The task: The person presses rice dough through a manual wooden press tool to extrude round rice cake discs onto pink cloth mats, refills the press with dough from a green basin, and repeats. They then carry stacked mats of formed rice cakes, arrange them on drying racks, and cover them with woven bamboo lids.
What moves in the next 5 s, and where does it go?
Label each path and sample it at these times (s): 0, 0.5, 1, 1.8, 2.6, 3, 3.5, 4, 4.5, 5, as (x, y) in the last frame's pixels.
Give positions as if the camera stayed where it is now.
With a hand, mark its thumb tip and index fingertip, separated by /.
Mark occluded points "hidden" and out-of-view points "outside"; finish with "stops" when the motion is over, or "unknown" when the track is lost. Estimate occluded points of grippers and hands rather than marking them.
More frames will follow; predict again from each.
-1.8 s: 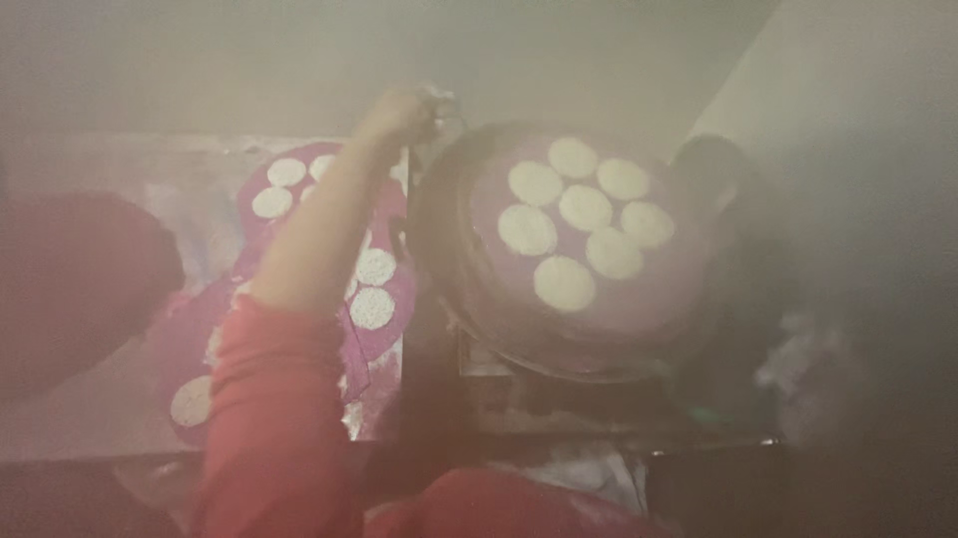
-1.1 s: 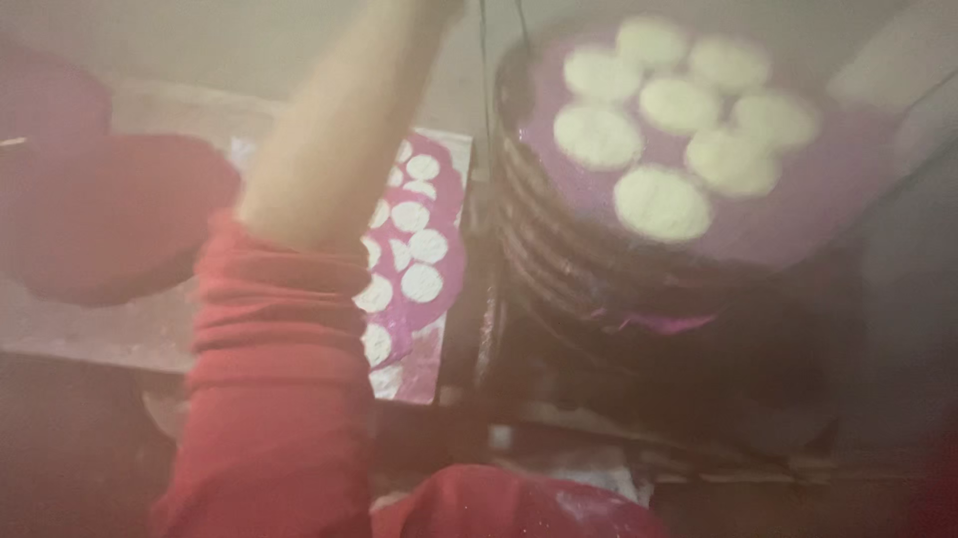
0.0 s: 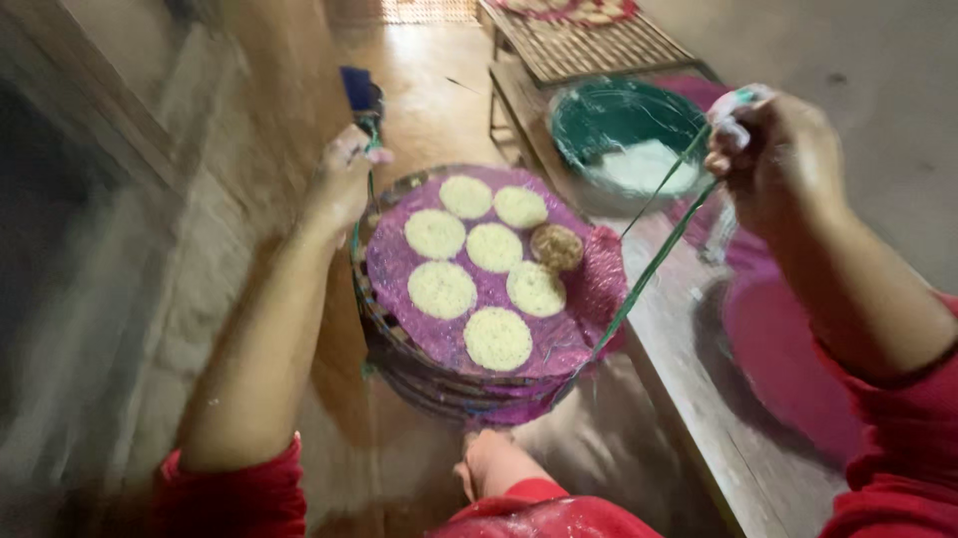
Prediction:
pink cloth mat with rice cakes: (493, 269) (437, 95) (501, 44) (585, 71) (583, 91) (599, 85) outside (589, 4) stops
round woven bamboo tray: hidden hidden hidden hidden hidden (534, 56) (534, 56) (579, 94) (644, 100) (682, 126)
left hand: (380, 143)/(384, 151) (325, 12)/(337, 6) outside (529, 1)/(540, 2) (561, 55)/(566, 53) (579, 31)/(591, 24) outside (541, 55)/(547, 59) (564, 6)/(572, 16) (577, 24)/(575, 26)
right hand: (761, 112)/(746, 113) outside outside (703, 106)/(695, 116) (610, 79)/(619, 83) (650, 60)/(649, 71) outside (597, 130)/(610, 145) (640, 75)/(637, 77) (601, 58)/(610, 61)

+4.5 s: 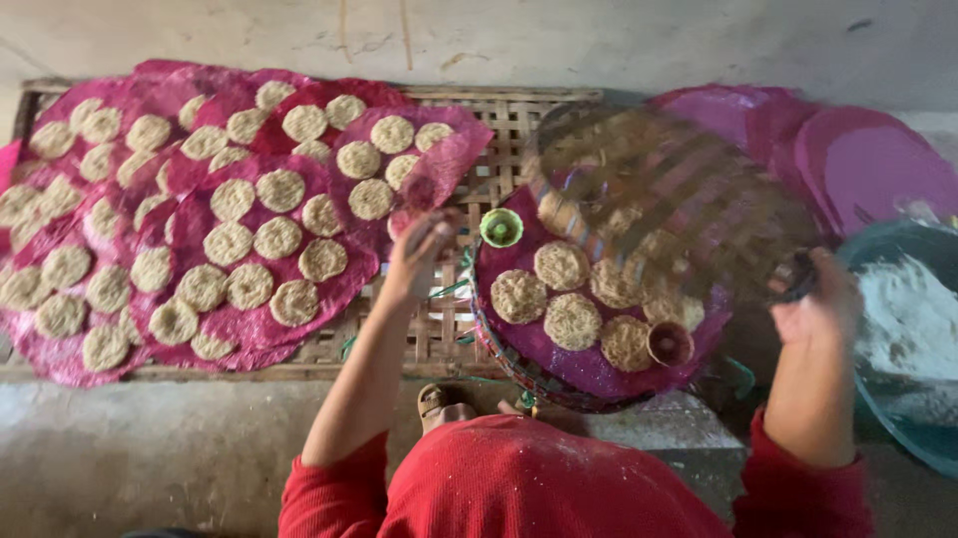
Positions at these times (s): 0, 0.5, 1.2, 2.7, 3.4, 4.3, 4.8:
pink cloth mat with rice cakes: (404, 161) (401, 158) (417, 176) stops
round woven bamboo tray: (671, 202) (710, 176) stops
light green plastic mold cup: (501, 227) (501, 227) (501, 227) (526, 227) (587, 176) (776, 276) hidden
blue plastic mold cup: hidden (590, 186) (590, 186) (590, 186) (592, 187) (732, 270) hidden
brown plastic mold cup: (669, 344) (669, 344) (669, 344) (676, 346) (735, 356) (764, 281) hidden
left hand: (441, 229)/(453, 219) (411, 200)/(396, 199) (439, 273)/(442, 259) (512, 251)/(513, 185) (591, 198)/(576, 163) (703, 296)/(725, 189) (495, 230)/(488, 225)
right hand: (816, 239)/(802, 241) (806, 292)/(821, 282) (807, 415)/(818, 400) (662, 354)/(699, 321) (749, 352)/(750, 330) (753, 260)/(753, 241) (744, 263)/(748, 261)

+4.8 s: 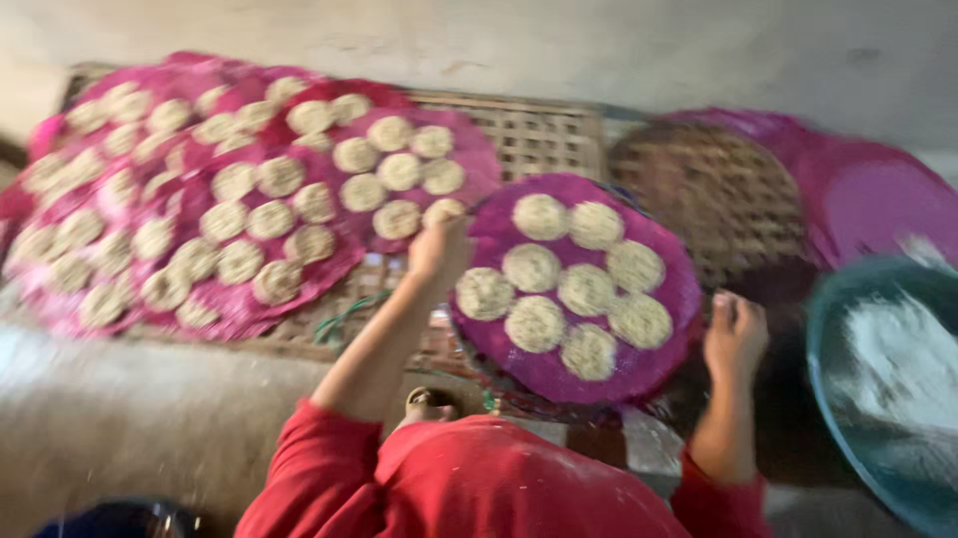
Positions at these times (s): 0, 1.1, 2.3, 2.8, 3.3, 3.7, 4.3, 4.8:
magenta cloth mat with rice cakes: (576, 287) (356, 157) (177, 181) stops
round woven bamboo tray: hidden (490, 263) (571, 299) (724, 187) stops
dark blue plastic mold cup: hidden hidden (451, 310) (455, 312) (429, 294) (523, 330) (725, 293) hidden
purple plastic mold cup: hidden hidden hidden (606, 199) (619, 249) (594, 390) (716, 294) hidden
olive green plastic mold cup: hidden hidden hidden (602, 371) (602, 371) (594, 400) hidden hidden
left hand: (472, 232)/(468, 227) (99, 95)/(136, 103) (467, 249)/(464, 239) (493, 294)/(485, 237) (436, 317)/(424, 272) (519, 354)/(527, 302) (490, 285)/(479, 238) (459, 258)/(453, 233)
right hand: (716, 284)/(723, 284) (414, 33)/(418, 35) (691, 357)/(686, 356) (675, 201)/(745, 193) (604, 264)/(622, 222) (582, 399)/(608, 363) (686, 282)/(741, 262) (661, 323)/(679, 324)

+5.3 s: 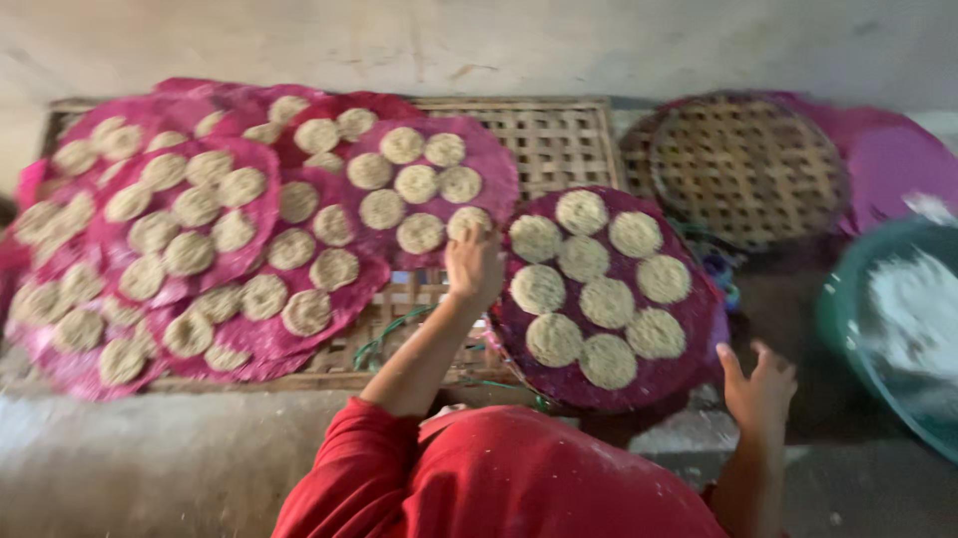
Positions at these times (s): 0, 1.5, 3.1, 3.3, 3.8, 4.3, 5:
dark red cloth mat with rice cakes: (602, 296) (627, 305) (293, 278) stops
round woven bamboo tray: hidden (507, 286) (609, 291) (626, 281) (750, 174) stops
orange plastic mold cup: hidden hidden hidden (494, 296) (512, 298) (480, 285) (631, 364)
yellow plastic mold cup: hidden hidden hidden hidden (578, 208) (606, 202) (655, 381)
left hand: (504, 253)/(499, 227) (500, 288)/(493, 272) (496, 290)/(495, 269) (484, 253)/(494, 234) (532, 314)/(521, 263) (494, 300)/(483, 266) (606, 383)/(648, 311)
right hand: (722, 342)/(757, 336) (756, 319)/(764, 315) (697, 302)/(700, 301) (770, 303)/(757, 295) (656, 220)/(704, 192) (575, 206)/(597, 168) (639, 398)/(680, 353)

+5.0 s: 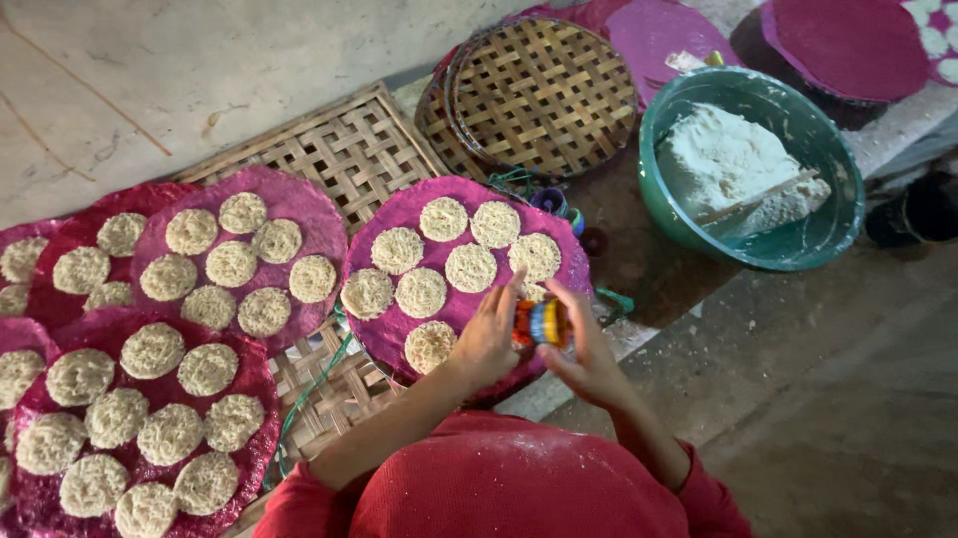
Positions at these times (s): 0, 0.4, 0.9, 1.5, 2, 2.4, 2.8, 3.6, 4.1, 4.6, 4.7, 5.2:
magenta cloth mat with rice cakes: (457, 276) (457, 276) (461, 277) (470, 273) (456, 257) (124, 272) (115, 292) stops
round woven bamboo tray: hidden hidden hidden hidden hidden (435, 299) (435, 299) (460, 198) (537, 93) stops
orange plastic mold cup: (522, 323) (582, 229) hidden hidden hidden hidden hidden hidden hidden hidden hidden hidden
yellow plastic mold cup: (552, 321) (563, 208) hidden hidden hidden hidden hidden hidden hidden hidden hidden hidden
blue plastic mold cup: (539, 321) (543, 253) (548, 182) stops
pink plastic mold cup: hidden hidden hidden hidden hidden hidden hidden (441, 372) (441, 372) (428, 393) (456, 353) (560, 201)
pale green plastic mold cup: hidden hidden hidden hidden hidden hidden hidden hidden (533, 236) (425, 387) (452, 347) (556, 195)
dark red plastic mold cup: hidden hidden hidden hidden hidden hidden hidden hidden hidden (354, 306) (374, 343) (559, 197)
left hand: (516, 346)/(515, 266) (446, 295)/(420, 260) (370, 329)/(347, 311) (350, 236)/(345, 233) (335, 240)/(329, 228) outside (291, 330)/(273, 308) (329, 257)/(324, 221) (441, 224)/(396, 179) (380, 306)/(344, 263) (401, 354)/(358, 300) (419, 356)/(366, 316)
right hand: (545, 346)/(557, 289) (589, 211)/(596, 188) (546, 222)/(558, 215) (570, 229)/(578, 228) (527, 165)/(533, 166) (228, 76)/(226, 22) (536, 230)/(552, 204) (682, 280)/(696, 265) (503, 237)/(513, 198) (432, 400)/(403, 366) (428, 398)/(406, 358) (534, 213)/(552, 178)

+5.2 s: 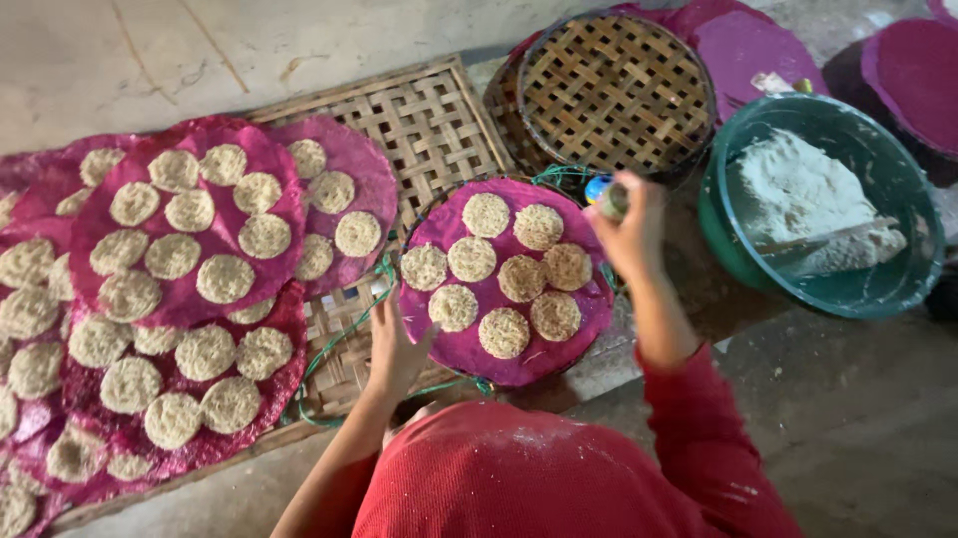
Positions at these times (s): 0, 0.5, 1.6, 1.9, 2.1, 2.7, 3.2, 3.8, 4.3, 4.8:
magenta cloth mat with rice cakes: (506, 278) (501, 277) (255, 317) (255, 317) (255, 317) (255, 317) (255, 317) hidden hidden hidden
woven bamboo tray with green strings: hidden hidden (498, 276) (498, 276) (495, 274) (527, 245) (692, 86) outside outside outside
pale green plastic mold cup: (614, 199) hidden (592, 213) (592, 213) (592, 213) hidden hidden hidden hidden hidden
left hand: (445, 332)/(402, 284) (416, 322)/(389, 303) (78, 418)/(44, 407) (305, 383)/(307, 358) (395, 360)/(398, 335) (418, 308)/(425, 296) (535, 233)/(521, 183) (830, 121)/(837, 78) outside (918, 90)/(910, 85)
right hand: (586, 214)/(612, 182) (572, 216)/(580, 203) (426, 272)/(429, 251) (562, 317)/(588, 308) (573, 314)/(588, 313) (589, 316)/(607, 283) (922, 391)/(915, 354) outside outside outside

